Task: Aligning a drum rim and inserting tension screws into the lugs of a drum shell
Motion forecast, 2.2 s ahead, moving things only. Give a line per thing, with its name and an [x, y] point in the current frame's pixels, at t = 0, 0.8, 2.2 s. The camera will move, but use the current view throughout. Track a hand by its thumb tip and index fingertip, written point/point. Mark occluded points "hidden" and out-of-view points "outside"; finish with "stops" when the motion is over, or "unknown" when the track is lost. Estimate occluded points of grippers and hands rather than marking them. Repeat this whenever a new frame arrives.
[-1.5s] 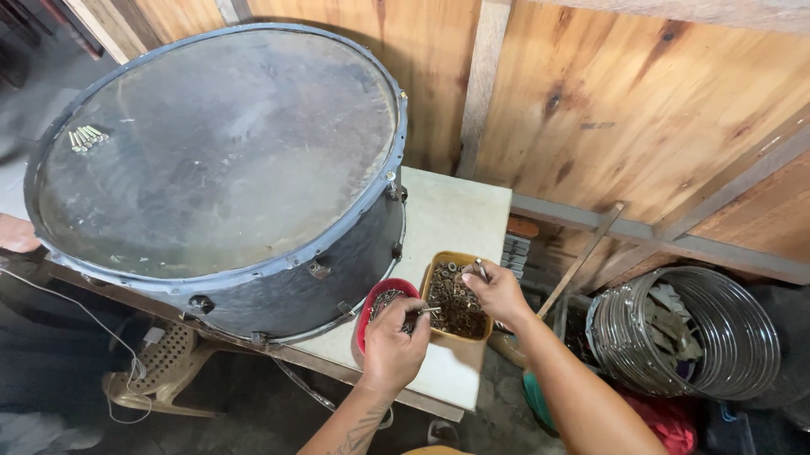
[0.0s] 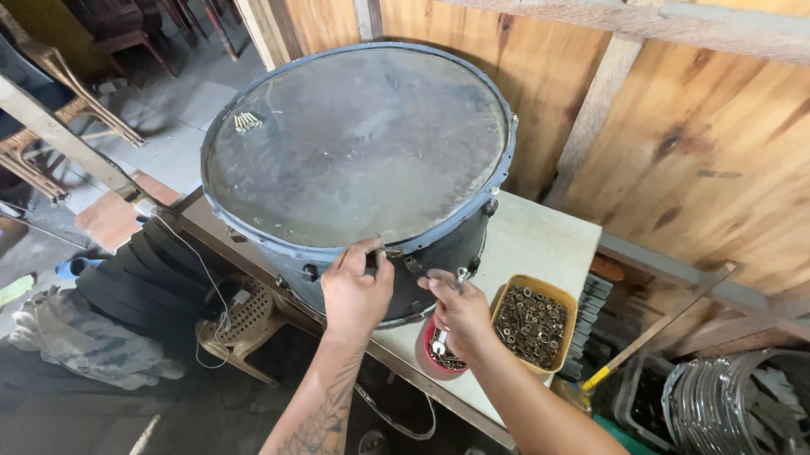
silver socket wrench: [451, 308] [459, 303] [491, 314]
left hand: [379, 251]/[381, 244] [401, 252]/[397, 249] [399, 252]/[395, 255]
right hand: [431, 281]/[430, 273] [434, 283]/[434, 276] [471, 293]/[469, 291]

